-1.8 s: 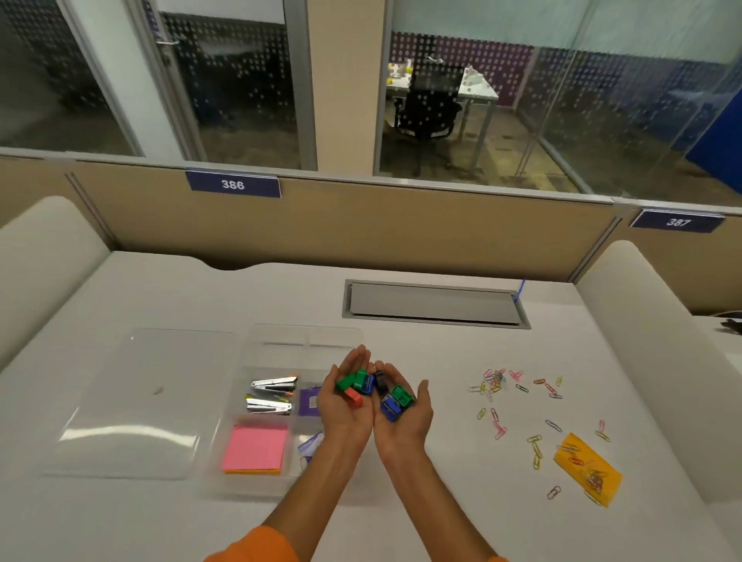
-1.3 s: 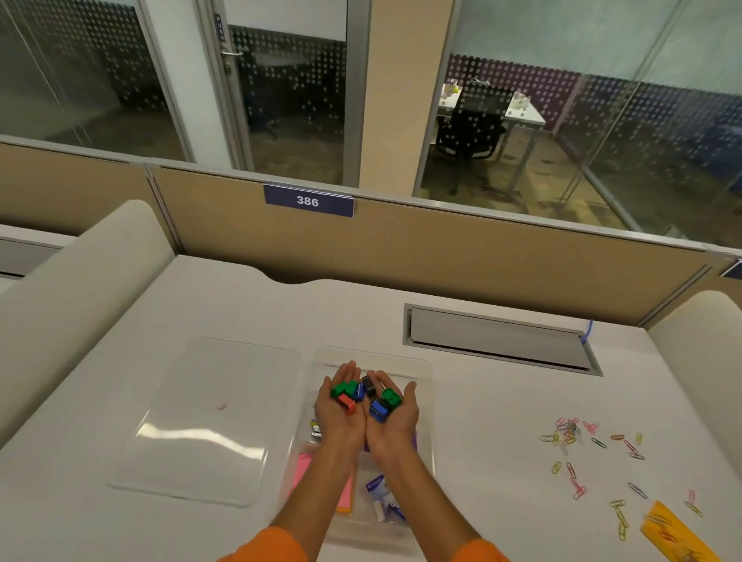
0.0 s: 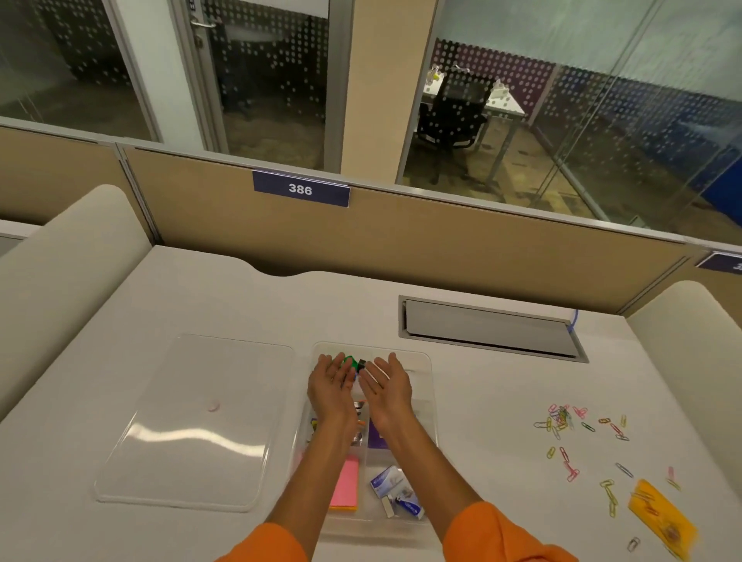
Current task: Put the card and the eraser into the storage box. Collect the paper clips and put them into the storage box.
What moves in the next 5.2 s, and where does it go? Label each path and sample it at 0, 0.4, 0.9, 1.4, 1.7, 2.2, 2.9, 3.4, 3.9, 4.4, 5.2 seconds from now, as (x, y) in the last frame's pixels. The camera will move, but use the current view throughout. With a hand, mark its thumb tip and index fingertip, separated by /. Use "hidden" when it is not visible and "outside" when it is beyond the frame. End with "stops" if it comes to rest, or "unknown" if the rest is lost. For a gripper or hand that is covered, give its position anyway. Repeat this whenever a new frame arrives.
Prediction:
orange sticky note card: (663, 518) (663, 518) (663, 518) (663, 518) (663, 518) (659, 520) (664, 514) (683, 506) (641, 471) (532, 445) (345, 454)
left hand: (329, 357)/(338, 354) (401, 362)/(415, 368) (549, 423)/(564, 435) (632, 481)/(648, 498) (640, 507)/(643, 509) (639, 515)/(633, 502) (630, 515)/(631, 498) (623, 520)/(624, 494) (640, 520)/(615, 470) (546, 511)/(516, 450) (331, 516)/(302, 452)
right hand: (386, 354)/(369, 361) (459, 372)/(441, 371) (613, 451)/(592, 444) (726, 531)/(706, 524) (730, 551)/(728, 544) (696, 551)/(695, 527) (720, 533)/(715, 528) outside/(732, 507) (708, 494)/(702, 486) (597, 464)/(590, 458) (386, 460)/(378, 469)

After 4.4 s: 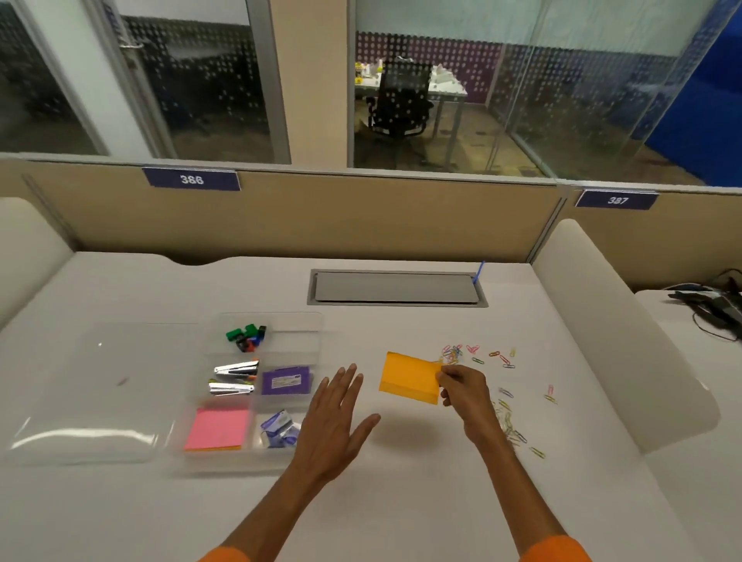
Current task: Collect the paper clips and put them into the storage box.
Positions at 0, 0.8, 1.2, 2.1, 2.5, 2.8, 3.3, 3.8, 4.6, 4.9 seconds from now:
orange sticky note card: (410, 378) (244, 411) (240, 424) (209, 429) stops
pile of colorful paper clips: (493, 382) (493, 382) (493, 382) (493, 382) (493, 382) (493, 382) (493, 382) (481, 380) (486, 394) (490, 407)
left hand: (377, 415)/(361, 373) (184, 444)/(166, 398) (166, 441)/(152, 396) (250, 391)/(240, 361) (354, 390)/(342, 358) (422, 396)/(410, 363) (458, 391)/(441, 356) (460, 376)/(442, 337) (487, 367)/(471, 332) (490, 370)/(475, 335)
right hand: (442, 377)/(438, 374) (254, 400)/(246, 408) (233, 406)/(229, 412) (290, 383)/(317, 351) (388, 386)/(411, 360) (452, 400)/(476, 376) (504, 415)/(538, 392) (510, 387)/(547, 372) (481, 361)/(497, 336) (472, 368)/(478, 342)

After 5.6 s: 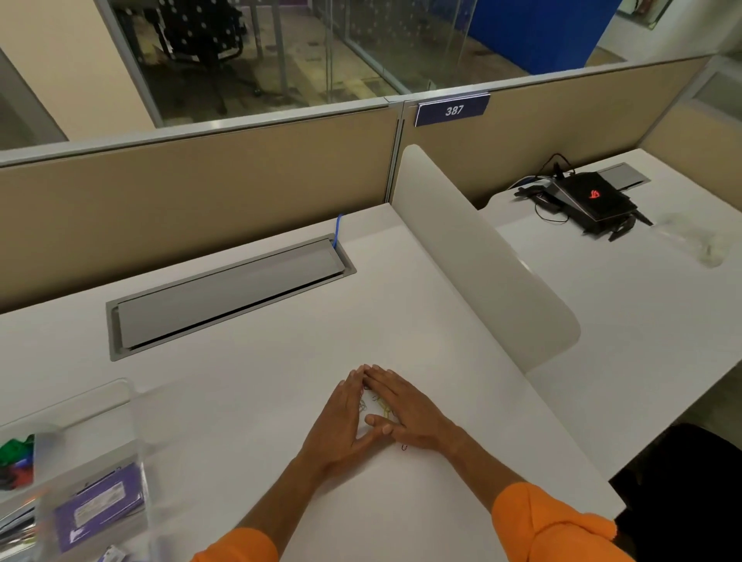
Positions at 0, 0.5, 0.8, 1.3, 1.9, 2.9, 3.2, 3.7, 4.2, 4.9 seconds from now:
pile of colorful paper clips: (374, 407) (375, 406) (370, 401) (355, 408) (352, 401) (374, 390) (375, 389) (372, 378) (394, 396) (443, 415)
left hand: (387, 420)/(363, 368) (356, 458)/(322, 394) (363, 433)/(336, 384) (319, 375)/(343, 368) (271, 383)/(312, 380) (276, 389)/(308, 388) (277, 392)/(309, 390) (299, 398)/(316, 398) (380, 410)/(347, 359) (402, 399)/(407, 390)
right hand: (366, 411)/(366, 369) (403, 453)/(429, 389) (371, 446)/(402, 380) (334, 440)/(371, 373) (334, 404)/(343, 382) (343, 380)/(355, 395) (346, 385)/(348, 392) (367, 352)/(374, 380) (413, 368)/(429, 391) (444, 382)/(459, 408)

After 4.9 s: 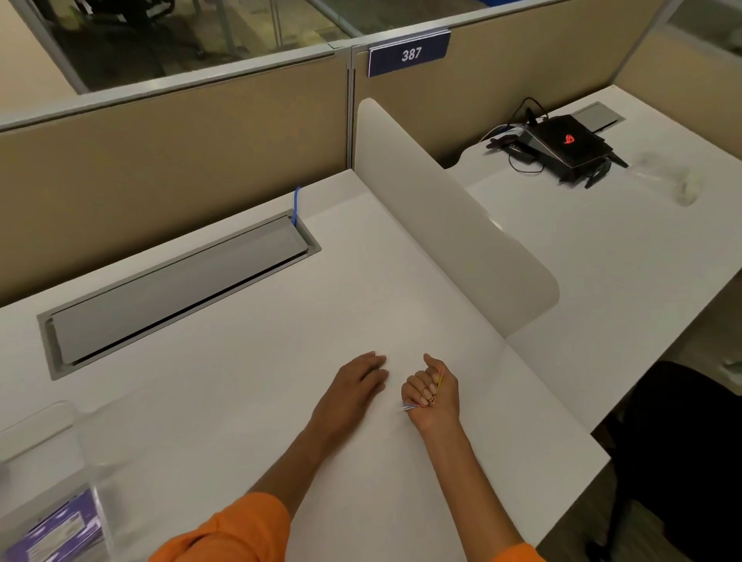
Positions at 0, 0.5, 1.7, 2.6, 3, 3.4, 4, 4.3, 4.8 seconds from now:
pile of colorful paper clips: (423, 394) (422, 396) (411, 386) (345, 381) (330, 389) (271, 399) (91, 466) (69, 469) (49, 457)
left hand: (379, 382)/(384, 371) (391, 384)/(376, 383) (334, 326)/(336, 361) (300, 352)/(304, 381) (254, 385)/(295, 355) (161, 420)/(209, 375) outside outside outside
right hand: (422, 359)/(438, 387) (418, 359)/(435, 385) (421, 346)/(435, 374) (377, 343)/(353, 369) (371, 360)/(323, 348) (311, 368)/(248, 358) (79, 437)/(25, 446) (51, 441)/(17, 458) (51, 427)/(49, 447)

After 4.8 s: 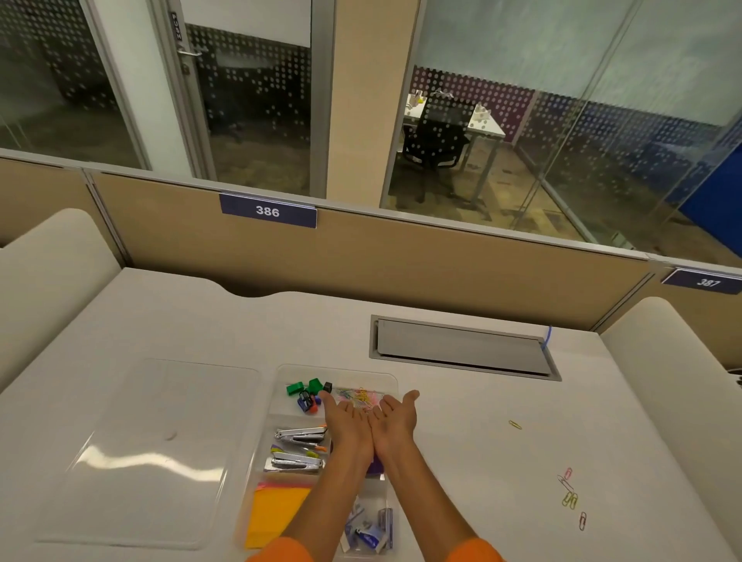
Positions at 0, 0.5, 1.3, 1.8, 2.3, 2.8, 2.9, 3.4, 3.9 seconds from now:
small bunch of paper clips: (570, 495) (570, 495) (570, 495) (571, 496) (563, 481) (557, 474) (559, 475) (558, 477) (552, 476)
left hand: (329, 390)/(352, 398) (393, 394)/(408, 398) (543, 473)/(551, 475) (507, 429)/(521, 418) (534, 444)/(540, 443) (547, 463)/(556, 460) (555, 473)/(559, 465) (552, 476)/(559, 470) (545, 470)/(551, 468)
right hand: (409, 389)/(379, 398) (450, 398)/(430, 399) (608, 516)/(604, 516) (581, 527)/(589, 510) (569, 493)/(581, 483) (557, 485)/(572, 466) (556, 484)/(571, 469) (560, 481)/(573, 480) (563, 488)/(578, 489)

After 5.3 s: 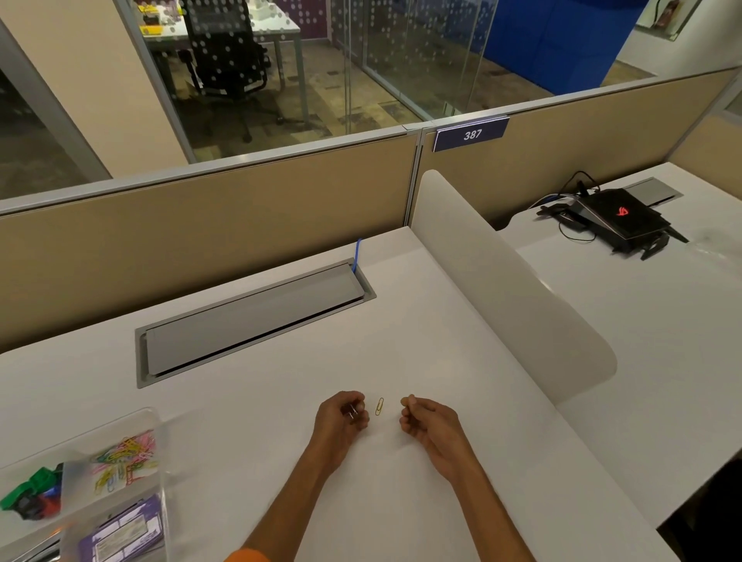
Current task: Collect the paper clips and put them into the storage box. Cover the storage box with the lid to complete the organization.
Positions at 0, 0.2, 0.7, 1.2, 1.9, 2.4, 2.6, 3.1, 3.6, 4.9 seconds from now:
small bunch of paper clips: (359, 410) (381, 403) (389, 406) (371, 409) (233, 436) (102, 480) (96, 472) hidden hidden hidden
left hand: (356, 399)/(364, 402) (382, 403)/(369, 404) (383, 403)/(379, 409) (343, 397)/(360, 390) (155, 450)/(206, 418) (13, 502)/(94, 462) (5, 502)/(94, 466) outside/(43, 482) outside outside
right hand: (409, 403)/(401, 406) (412, 404)/(405, 411) (416, 409)/(409, 416) (415, 391)/(383, 393) (278, 408)/(242, 411) (140, 436)/(116, 454) (137, 437)/(130, 455) (95, 460)/(79, 473) outside outside

